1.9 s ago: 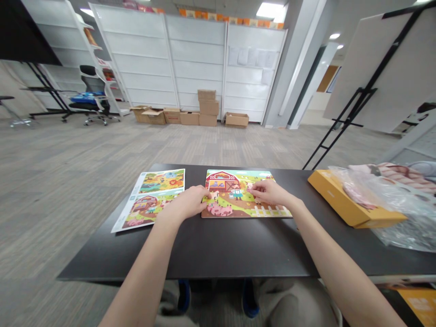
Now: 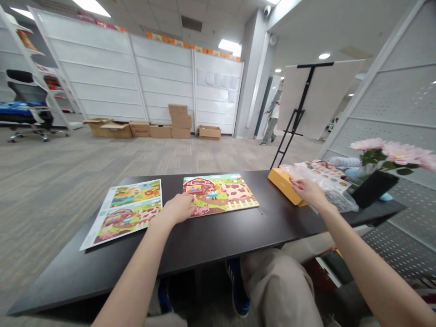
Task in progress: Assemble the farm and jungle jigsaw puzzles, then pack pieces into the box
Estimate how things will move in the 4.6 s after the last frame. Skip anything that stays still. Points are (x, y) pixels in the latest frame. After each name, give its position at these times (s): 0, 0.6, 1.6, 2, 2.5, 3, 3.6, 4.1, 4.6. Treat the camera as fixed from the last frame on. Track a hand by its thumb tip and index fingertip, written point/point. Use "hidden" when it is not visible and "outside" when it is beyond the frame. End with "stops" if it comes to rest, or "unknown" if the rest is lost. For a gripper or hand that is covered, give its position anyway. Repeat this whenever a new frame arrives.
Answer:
clear printed plastic bag: (301, 176) (225, 140) (196, 174) (199, 177) (201, 180) (201, 183) (211, 193) (209, 187) (211, 189)
left hand: (195, 205)/(193, 204) (204, 190)/(201, 179) (183, 172)/(180, 174) (181, 170)/(184, 174) (179, 170)/(178, 177) (178, 174)/(175, 182) (188, 178)/(183, 186) (189, 178)/(187, 184) (187, 179)/(186, 182)
right hand: (293, 185)/(294, 186) (251, 149)/(254, 149) (227, 178)/(227, 176) (230, 177)/(231, 179) (231, 178)/(231, 180) (229, 179)/(231, 179) (228, 181)/(230, 179) (231, 176)/(233, 179) (234, 172)/(232, 173)

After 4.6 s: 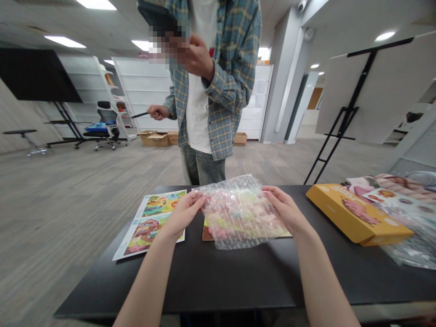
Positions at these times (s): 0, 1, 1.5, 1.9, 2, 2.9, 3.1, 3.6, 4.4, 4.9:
clear printed plastic bag: (237, 213) (218, 230) (220, 203) (221, 201) (216, 199) (166, 236) (167, 236) (171, 229) (168, 229) (169, 225)
left hand: (210, 198)/(209, 200) (194, 191)/(191, 185) (244, 231)/(247, 206) (194, 194)/(204, 188) (187, 191)/(198, 186) (176, 214)/(182, 209) (178, 212)/(183, 208) (181, 205)/(181, 204) stops
right hand: (265, 193)/(262, 191) (229, 214)/(229, 206) (240, 201)/(242, 202) (240, 197)/(244, 194) (233, 201)/(238, 194) (213, 191)/(216, 190) (212, 192)/(216, 191) (211, 191)/(215, 187) (218, 191)/(219, 189) (219, 192)/(220, 190)

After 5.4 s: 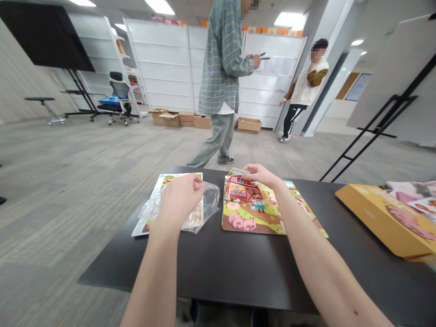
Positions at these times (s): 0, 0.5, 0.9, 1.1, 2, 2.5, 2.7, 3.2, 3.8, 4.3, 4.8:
barn roof puzzle pieces: (241, 181) (241, 181) (242, 181) (244, 180) (245, 179) (247, 181) (246, 180) (249, 179) (252, 176) (258, 174) (263, 173)
left hand: (200, 186)/(200, 185) (202, 190)/(202, 191) (202, 189)/(202, 190) (201, 189)/(201, 190) (203, 189)/(201, 191) (209, 197)/(206, 189) (234, 204)/(229, 200) (267, 218)/(255, 206) (249, 204)/(243, 194) (248, 203)/(241, 192) (246, 200)/(243, 193)
right hand: (241, 178)/(242, 176) (238, 179)/(239, 177) (241, 183)/(243, 182) (241, 180)/(245, 180) (246, 187)/(244, 180) (248, 188)/(247, 185) (248, 188)/(248, 185) (250, 187)/(250, 184) (253, 183)/(252, 181) (258, 183)/(255, 179) (263, 181)/(262, 177)

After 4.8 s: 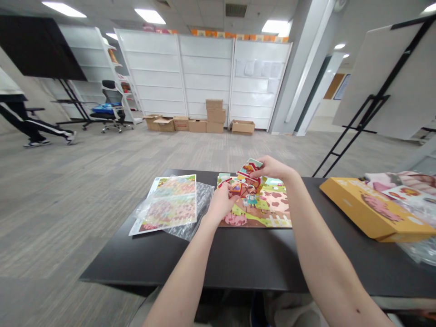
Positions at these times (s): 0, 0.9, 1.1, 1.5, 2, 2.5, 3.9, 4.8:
clear printed plastic bag: (174, 209) (174, 209) (174, 209) (174, 209) (174, 209) (174, 209) (177, 206) (190, 214)
barn roof puzzle pieces: (249, 171) (244, 184) (241, 186) (243, 186) (247, 185) (243, 186) (234, 193) (207, 212)
left hand: (236, 197)/(233, 191) (248, 202)/(239, 187) (241, 205)/(232, 191) (246, 203)/(237, 190) (235, 185)/(230, 187) (236, 190)/(232, 188) (195, 208)/(196, 210) (205, 201)/(204, 206)
right hand: (249, 178)/(250, 175) (242, 189)/(242, 187) (238, 191)/(240, 189) (241, 188)/(244, 187) (246, 185)/(249, 189) (247, 180)/(251, 189) (236, 193)/(237, 192) (226, 199)/(223, 195)

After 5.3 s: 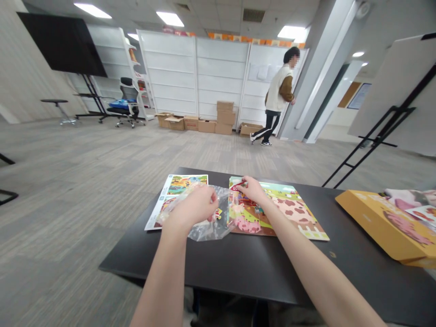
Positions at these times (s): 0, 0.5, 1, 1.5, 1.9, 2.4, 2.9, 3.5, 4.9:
barn and sky corner puzzle piece: (236, 183) (239, 182) (238, 183) (240, 182) (243, 181) (245, 176) (242, 179) (253, 189) (253, 200)
left hand: (214, 205)/(216, 209) (211, 204)/(213, 209) (232, 202)/(231, 196) (244, 212)/(240, 208) (243, 209)/(240, 210) (240, 197)/(233, 191) (236, 190)/(236, 193) (244, 196)/(239, 202) (221, 222)/(216, 219)
right hand: (237, 187)/(240, 183) (239, 183)/(242, 180) (237, 185)/(238, 183) (239, 185)/(240, 183) (241, 182)/(240, 181) (244, 180)/(244, 180) (243, 179)/(245, 181) (254, 185)/(257, 190) (253, 204)/(258, 201)

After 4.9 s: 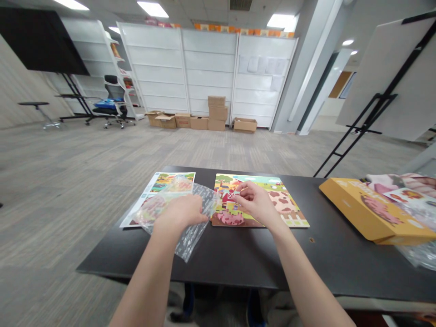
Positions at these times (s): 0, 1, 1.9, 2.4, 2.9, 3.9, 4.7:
clear printed plastic bag: (178, 213) (193, 207) (186, 202) (185, 203) (185, 204) (188, 205) (181, 209)
left hand: (204, 217)/(199, 215) (198, 188)/(199, 192) (188, 183)/(190, 187) (190, 182)/(192, 186) (191, 185)/(194, 187) (194, 186)/(196, 189) (225, 209)/(222, 200)
right hand: (233, 197)/(238, 194) (245, 181)/(241, 182) (228, 177)/(231, 181) (227, 180)/(224, 181) (230, 198)/(237, 198) (234, 189)/(238, 187) (236, 201)/(239, 193)

